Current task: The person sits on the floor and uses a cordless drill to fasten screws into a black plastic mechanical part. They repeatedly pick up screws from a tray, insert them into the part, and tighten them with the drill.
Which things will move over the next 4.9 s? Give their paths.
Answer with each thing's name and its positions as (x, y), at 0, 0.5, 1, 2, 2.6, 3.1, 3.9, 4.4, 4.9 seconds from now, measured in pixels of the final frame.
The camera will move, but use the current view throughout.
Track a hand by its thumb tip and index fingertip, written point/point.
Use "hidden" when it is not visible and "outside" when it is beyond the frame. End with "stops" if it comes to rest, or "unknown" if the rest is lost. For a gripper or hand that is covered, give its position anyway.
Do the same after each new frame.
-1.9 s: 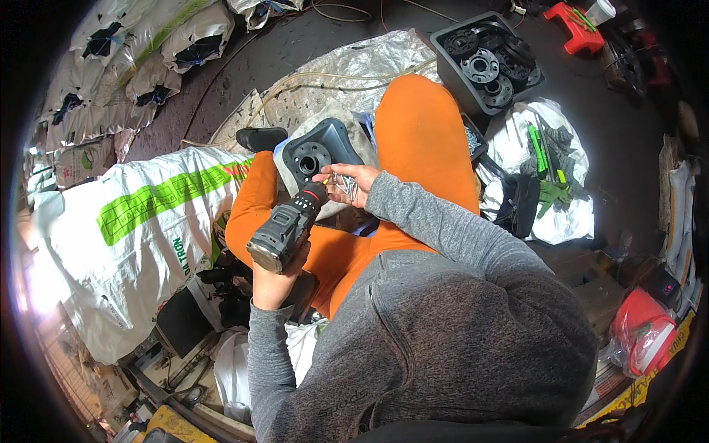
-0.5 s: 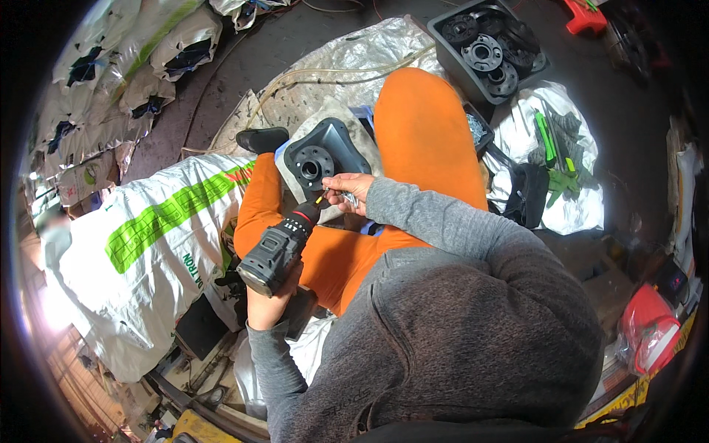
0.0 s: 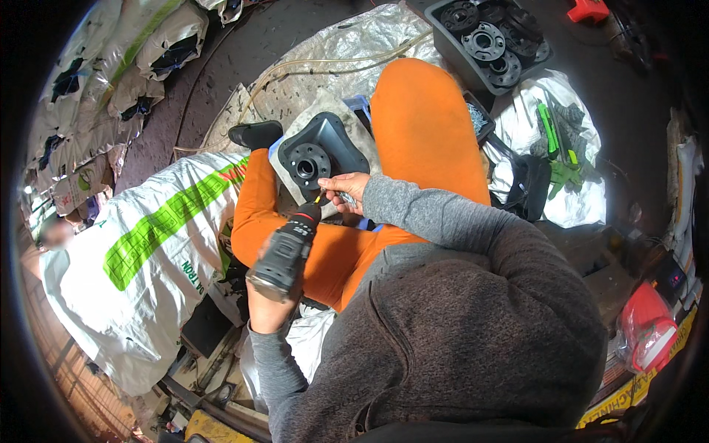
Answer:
cordless drill: (285, 253) (278, 221) (285, 222) (289, 240) (298, 236) (269, 223) (259, 191) (265, 203) (298, 246)
handful of silver screws: (346, 198) hidden hidden (357, 173) (352, 182) hidden hidden hidden hidden
left hand: (300, 267)/(290, 242) (292, 241)/(287, 222) (293, 233)/(290, 202) (313, 265)/(306, 250) (319, 260)/(307, 237) (290, 245)/(280, 224) (271, 207)/(273, 185) (272, 208)/(275, 190) (310, 270)/(299, 240)
right hand: (319, 180)/(323, 188) (346, 155)/(338, 161) (323, 162)/(326, 167) (344, 152)/(332, 153) (336, 163)/(325, 165) (342, 147)/(334, 152) (316, 168)/(324, 163) (318, 172)/(319, 169) (309, 157)/(318, 150)

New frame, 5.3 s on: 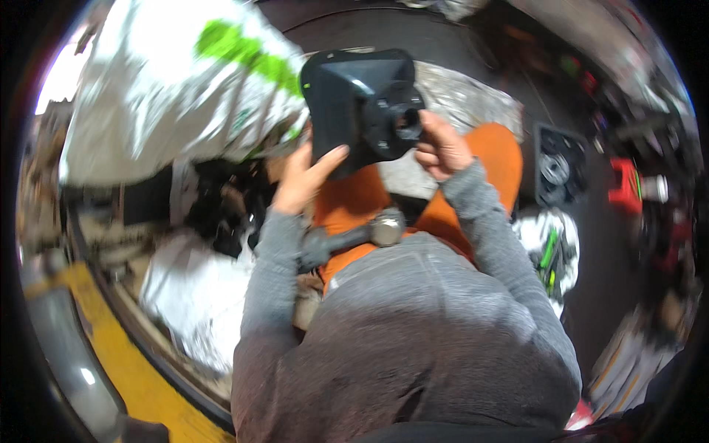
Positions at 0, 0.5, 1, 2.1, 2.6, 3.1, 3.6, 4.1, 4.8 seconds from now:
black plastic horn with flange: (360, 111) (278, 212) hidden hidden hidden hidden hidden hidden hidden
black square plastic horn: hidden hidden hidden hidden hidden hidden (121, 88) (361, 54) (407, 148)
left hand: (338, 156)/(329, 140) (269, 202)/(261, 196) (461, 245)/(475, 241) (551, 185)/(559, 159) outside (135, 77)/(136, 77) (115, 96)/(108, 104) (328, 45)/(336, 17) (374, 167)/(374, 148)
right hand: (426, 114)/(417, 117) (521, 128)/(507, 117) (554, 182)/(550, 171) (485, 149)/(465, 139) (501, 130)/(482, 124) (528, 137)/(524, 130) (546, 143)/(540, 133) (549, 180)/(547, 172) (552, 166)/(561, 171)

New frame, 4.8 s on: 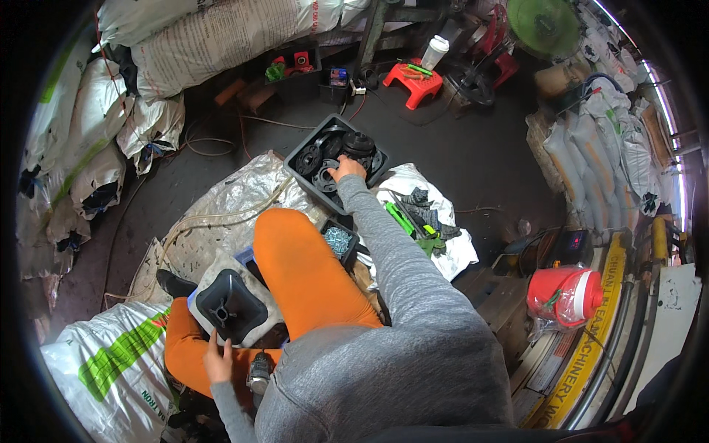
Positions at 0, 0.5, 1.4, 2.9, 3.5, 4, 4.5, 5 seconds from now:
cordless drill: (260, 372) (260, 372) (260, 372) (240, 384) (220, 384) (212, 377) (216, 388) (229, 387)
round black plastic flange: (328, 174) (343, 178) (229, 306) (222, 314) stops
left hand: (229, 341)/(217, 328) (230, 354)/(220, 345) (222, 314)/(217, 308) (245, 394)/(213, 375) (230, 392)/(209, 377) (221, 384)/(209, 376) (226, 398)/(216, 392) (232, 394)/(213, 381)
right hand: (330, 169)/(342, 161) (338, 174)/(354, 162) (243, 303)/(239, 291) (230, 313)/(230, 318) (242, 310)/(238, 316) (235, 306)/(242, 315) (219, 324)/(222, 335) (231, 326)/(232, 335)

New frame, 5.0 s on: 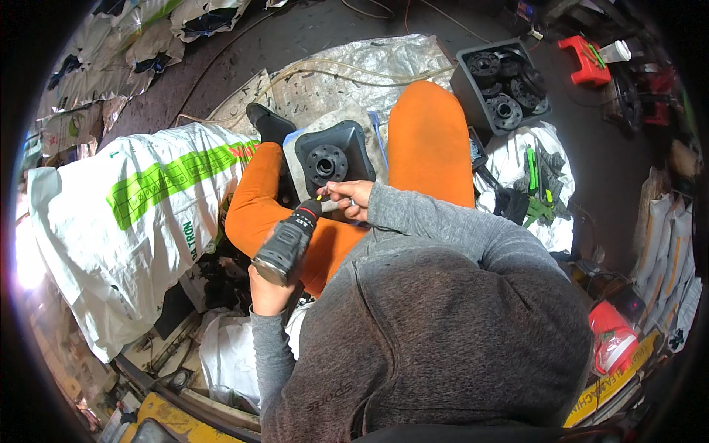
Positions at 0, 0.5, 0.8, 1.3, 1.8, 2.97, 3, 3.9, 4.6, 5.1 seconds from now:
cordless drill: (287, 244) (278, 212) (275, 220) (278, 222) (276, 220) (283, 211) (279, 212) (292, 241) (300, 243) (292, 220)
handful of silver screws: (350, 204) hidden hidden hidden hidden hidden hidden (360, 185) (359, 192) hidden
left hand: (301, 257)/(286, 234) (293, 227)/(284, 212) (293, 236)/(284, 218) (297, 235)/(286, 220) (296, 234)/(286, 217) (297, 222)/(292, 203) (296, 226)/(290, 208) (312, 264)/(298, 245) (314, 259)/(301, 234) (309, 235)/(301, 216)
right hand: (330, 181)/(324, 191) (335, 165)/(345, 167) (335, 174)/(343, 170) (333, 176)/(340, 173) (333, 178)/(340, 175) (335, 167)/(344, 161) (336, 165)/(345, 160) (346, 167)/(337, 160) (345, 169)/(338, 171) (348, 149)/(347, 153)

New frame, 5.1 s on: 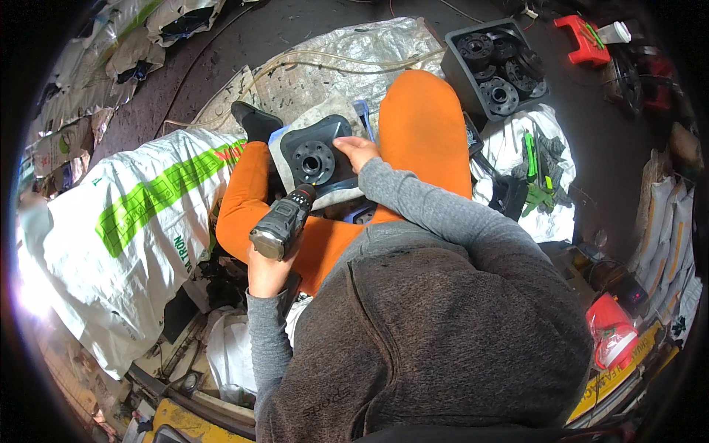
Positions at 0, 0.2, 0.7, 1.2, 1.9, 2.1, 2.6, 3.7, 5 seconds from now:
cordless drill: (281, 224) (292, 212) (298, 203) (301, 200) (296, 244) (292, 245) (278, 255) (256, 195) (265, 212)
left hand: (298, 241)/(288, 222) (305, 229)/(294, 206) (304, 224)/(299, 197) (305, 221)/(301, 193) (318, 258)/(305, 237) (314, 260)/(301, 238) (301, 271)/(289, 256) (272, 214)/(262, 197) (288, 227)/(275, 207)
right hand: (334, 145)/(335, 148) (323, 154)/(328, 155) (321, 158)/(327, 162) (320, 160)/(328, 163) (347, 156)/(329, 159) (339, 163)/(320, 169) (335, 181)/(328, 175) (324, 154)/(330, 154) (339, 144)/(336, 138)

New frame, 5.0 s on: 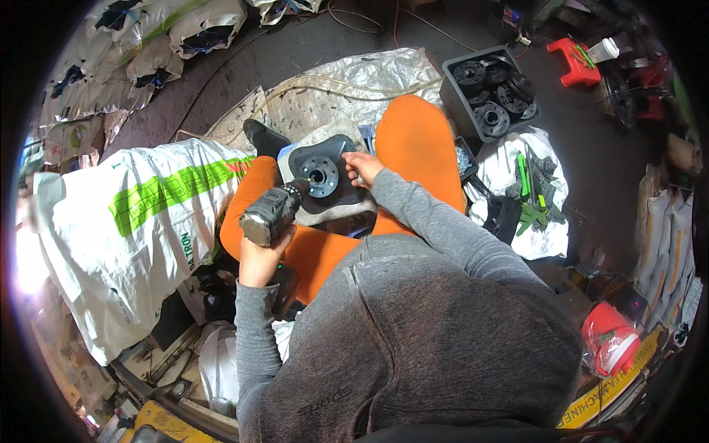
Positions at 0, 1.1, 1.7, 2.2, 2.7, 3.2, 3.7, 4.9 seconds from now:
cordless drill: (273, 213) (299, 249) (278, 200) (292, 182) (296, 179) (295, 226) (318, 267) (318, 267)
black square plastic horn: (322, 171) (322, 171) (322, 171) (323, 165) (324, 166) (322, 168) (275, 223) hidden
round black plastic flange: (318, 176) (318, 176) (318, 176) (319, 179) (320, 179) (316, 176) (274, 221) hidden
left hand: (292, 230)/(282, 212) (307, 262)/(296, 228) (292, 218)/(285, 201) (295, 200)/(292, 183) (297, 201)/(295, 182) (307, 249)/(300, 227) (254, 247)/(250, 225) (205, 271)/(190, 267)
right hand: (343, 162)/(341, 157) (334, 181)/(328, 188) (342, 171)/(339, 173) (326, 180)/(334, 180) (325, 185)/(332, 188) (324, 177)/(331, 177) (291, 199)/(296, 205) (512, 104)/(516, 102)

